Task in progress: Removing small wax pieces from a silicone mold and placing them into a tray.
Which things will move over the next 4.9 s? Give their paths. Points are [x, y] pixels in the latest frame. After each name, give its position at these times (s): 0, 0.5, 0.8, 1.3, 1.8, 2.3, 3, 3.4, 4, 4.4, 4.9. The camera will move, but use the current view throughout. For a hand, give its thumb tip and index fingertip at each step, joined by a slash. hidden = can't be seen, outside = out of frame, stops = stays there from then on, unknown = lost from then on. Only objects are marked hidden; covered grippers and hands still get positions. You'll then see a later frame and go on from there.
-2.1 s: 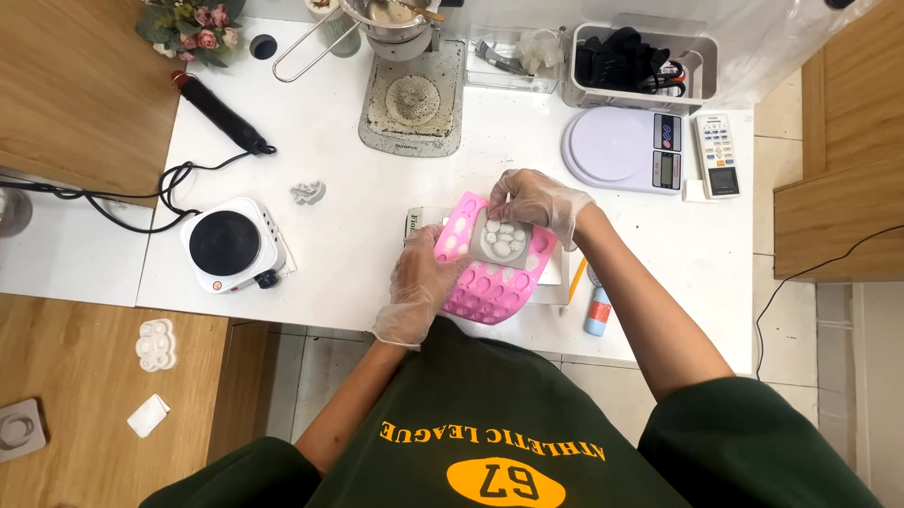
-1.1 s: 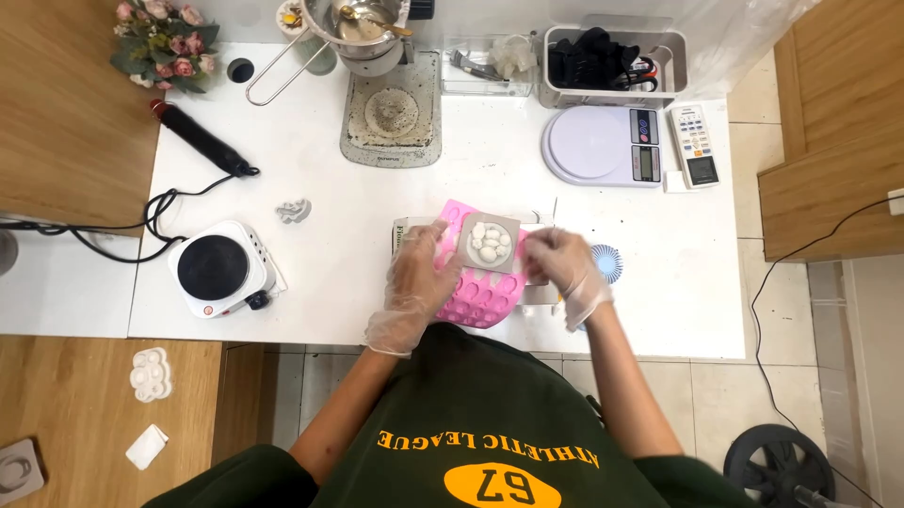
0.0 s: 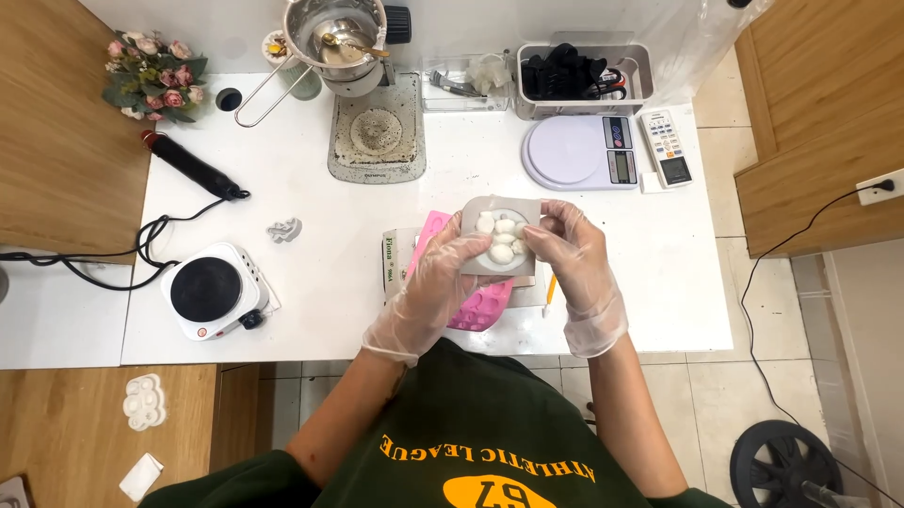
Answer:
gray square tray: [500, 236] [507, 235] [510, 236] [447, 227] [438, 254] [433, 248] [466, 241] [468, 238] [470, 240] [479, 246] [477, 248]
pink silicone mold: [460, 278] [460, 278] [460, 278] [460, 278] [464, 270] [457, 271] [486, 266] [488, 259] [483, 264] stops
small white wax piece: hidden hidden hidden [507, 247] hidden hidden [524, 241] [522, 232] [520, 215] [487, 220] [484, 233]
left hand: [483, 235]/[498, 211] [487, 239]/[508, 213] [485, 240]/[514, 218] [425, 217]/[454, 209] [412, 240]/[440, 232] [409, 232]/[439, 225] [446, 226]/[472, 222] [449, 225]/[470, 221] [448, 222]/[474, 220] [463, 223]/[492, 220] [459, 222]/[489, 223]
right hand: [526, 233]/[528, 212] [544, 224]/[545, 204] [526, 231]/[538, 198] [559, 210]/[565, 182] [494, 286]/[511, 247] [493, 284]/[508, 252] [518, 261]/[526, 231] [523, 262]/[528, 227] [516, 222]/[519, 221] [498, 236]/[486, 209] [495, 244]/[489, 228]

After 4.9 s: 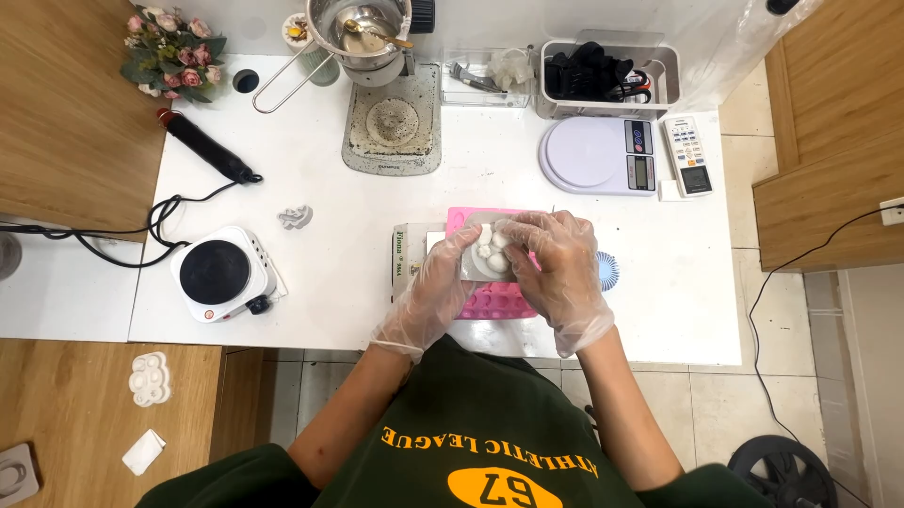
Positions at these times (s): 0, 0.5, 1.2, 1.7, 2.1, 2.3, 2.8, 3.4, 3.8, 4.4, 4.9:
gray square tray: [489, 250] [492, 241] [488, 225] [492, 223] [492, 221] [496, 219] [497, 231] [505, 242] [513, 242] [508, 242] [498, 231]
small white wax piece: [499, 237] [499, 241] [499, 245] [492, 246] [489, 253] hidden hidden hidden hidden hidden hidden
left hand: [473, 223]/[503, 225] [473, 221]/[508, 217] [463, 218]/[491, 207] [474, 227]/[492, 212] [479, 236]/[497, 211] [481, 238]/[507, 224] [488, 250]/[500, 215] [491, 266]/[507, 227] [500, 263]/[513, 224] [493, 255]/[511, 221] [470, 234]/[506, 219]
right hand: [508, 247]/[503, 231] [497, 256]/[503, 219] [498, 251]/[502, 237] [492, 256]/[503, 246] [492, 262]/[506, 237] [486, 265]/[499, 246] [520, 254]/[530, 236] [505, 259]/[495, 238] [501, 251]/[519, 219] [529, 238]/[552, 189] [485, 290]/[485, 260]

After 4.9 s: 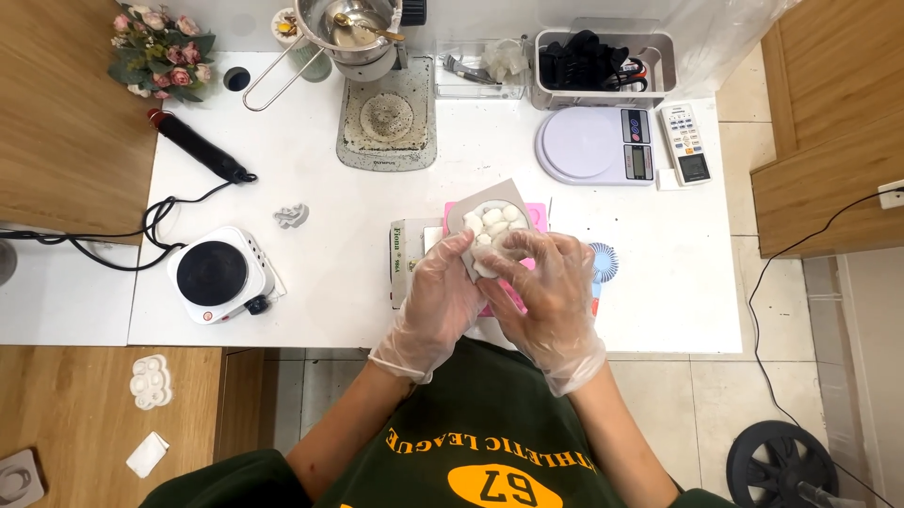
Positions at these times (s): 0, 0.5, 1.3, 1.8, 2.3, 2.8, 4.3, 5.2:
gray square tray: [493, 226] [500, 248] [509, 277] [509, 264] [502, 254] [506, 267] [498, 236] [486, 243]
small white wax piece: hidden [547, 242] [494, 240] [530, 227] [551, 227] [527, 236] [516, 222] hidden
left hand: [465, 230]/[501, 213] [467, 227]/[506, 220] [474, 224]/[519, 237] [476, 228]/[517, 233] [475, 227]/[512, 228] [480, 232]/[518, 235] [485, 256]/[504, 223] [455, 236]/[488, 225]
right hand: [481, 285]/[480, 256] [560, 243]/[558, 228] [519, 265]/[501, 243] [541, 235]/[533, 217] [560, 236]/[555, 215] [532, 239]/[539, 213] [532, 265]/[549, 239] [485, 294]/[479, 267]

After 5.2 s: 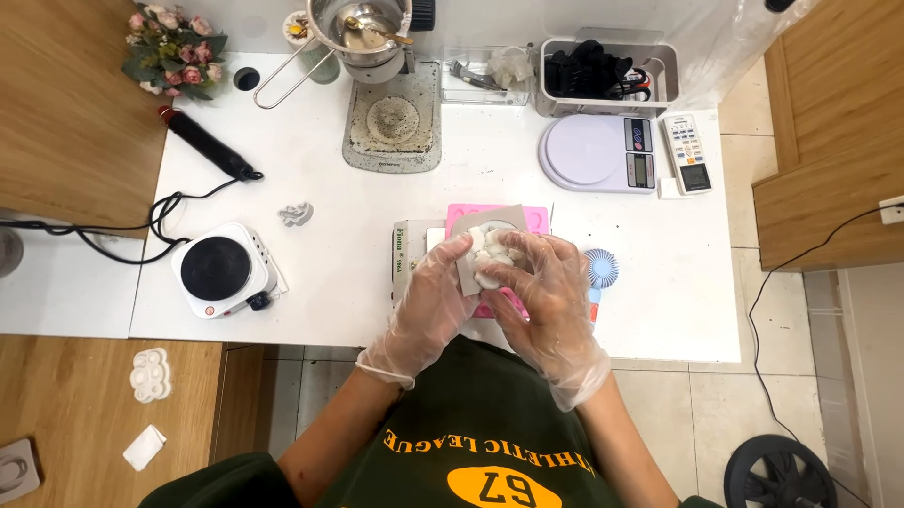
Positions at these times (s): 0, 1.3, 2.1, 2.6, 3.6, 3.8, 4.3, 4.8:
gray square tray: [492, 247] [372, 281] [523, 278] [558, 324] [672, 307] stops
small white wax piece: hidden hidden hidden [506, 239] [506, 239] [506, 239] [506, 239] [488, 250]
left hand: [461, 238]/[494, 228] [307, 278]/[363, 259] [480, 243]/[524, 247] [545, 286]/[558, 286] [424, 266]/[452, 275] [409, 270]/[434, 275] [356, 276]/[383, 273] [388, 282]/[406, 274]
right hand: [489, 296]/[484, 269] [428, 282]/[417, 287] [580, 289]/[573, 295] [610, 290]/[596, 300] [706, 305]/[703, 301] [710, 306]/[707, 306] [553, 241]/[552, 219] [487, 256]/[488, 246]

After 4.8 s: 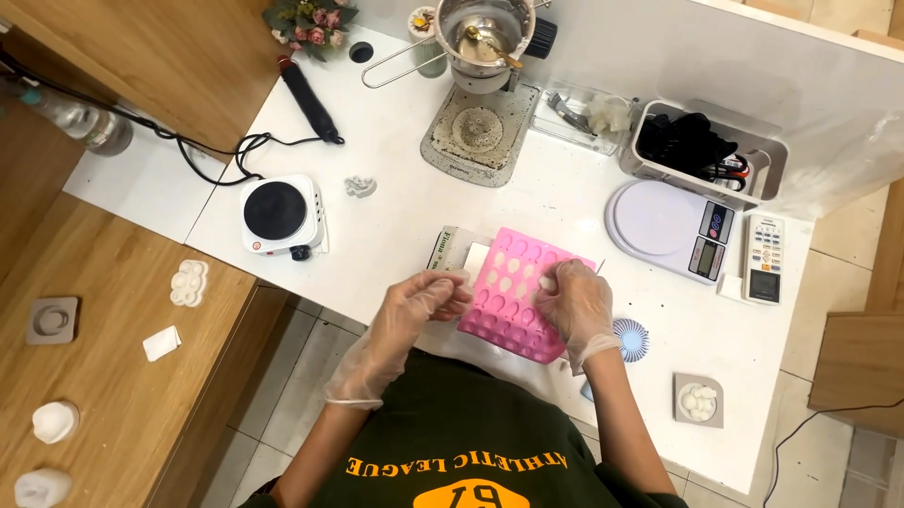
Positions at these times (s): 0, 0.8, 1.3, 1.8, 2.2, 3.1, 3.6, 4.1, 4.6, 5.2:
pink silicone mold: [525, 294] [525, 294] [525, 294] [525, 294] [525, 294] [525, 294] [525, 294] [579, 343] [607, 380] [614, 359]
small round white dish: [54, 422] [54, 422] [54, 422] [54, 422] [54, 422] [108, 401] [396, 269] [507, 293] [512, 290] [499, 296]
small white wax piece: [547, 284] [416, 304] [324, 318] [192, 371] [85, 477] hidden hidden hidden hidden hidden
left hand: [445, 281]/[463, 280] [394, 301]/[407, 292] [312, 311]/[326, 306] [175, 373]/[193, 358] [63, 463]/[70, 458] [122, 423]/[118, 415] [384, 270]/[382, 283] [495, 281]/[485, 288] [518, 276]/[503, 265] [602, 368]/[620, 323]
right hand: [544, 289]/[549, 280] [401, 319]/[395, 283] [394, 306]/[386, 281] [428, 276]/[431, 257] [482, 254]/[491, 233] [453, 305]/[470, 292] [627, 343]/[654, 331] [606, 375]/[625, 369] [628, 421]/[645, 389] [608, 370]/[607, 357]

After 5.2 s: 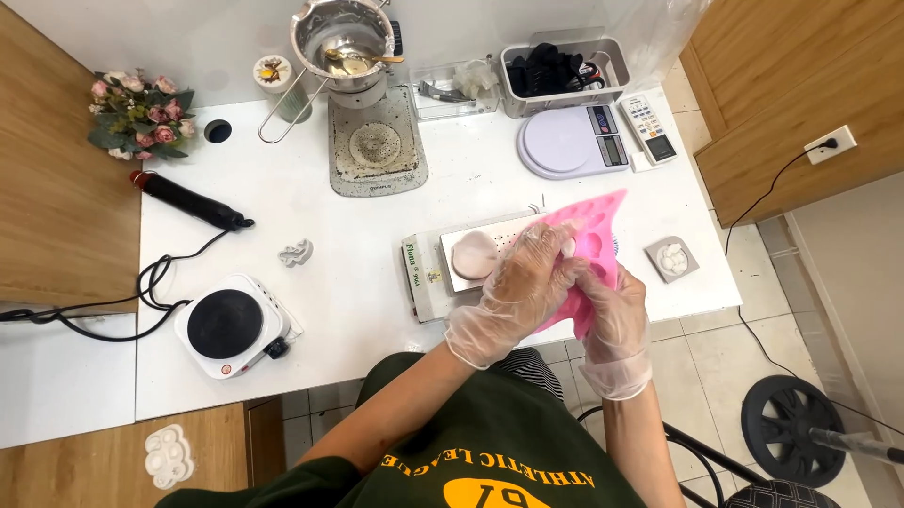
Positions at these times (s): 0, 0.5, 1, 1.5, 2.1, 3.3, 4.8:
pink silicone mold: [582, 254] [562, 262] [620, 280] [626, 283] [606, 293] [572, 281] [533, 281]
small white wax piece: hidden [497, 248] hidden hidden [481, 257] [481, 257] hidden
small white wax piece: [568, 247] [511, 226] hidden hidden [486, 248] [486, 248] hidden
left hand: [581, 263]/[570, 227] [498, 215]/[526, 220] [493, 239]/[506, 237] [496, 266]/[509, 250] [469, 225]/[475, 215] [382, 391]/[375, 396] [518, 272]/[514, 222]
right hand: [579, 268]/[572, 261] [587, 261]/[579, 252] [658, 280]/[652, 261] [681, 298]/[668, 255] [670, 285]/[663, 267] [617, 270]/[608, 252] [572, 265]/[556, 248]

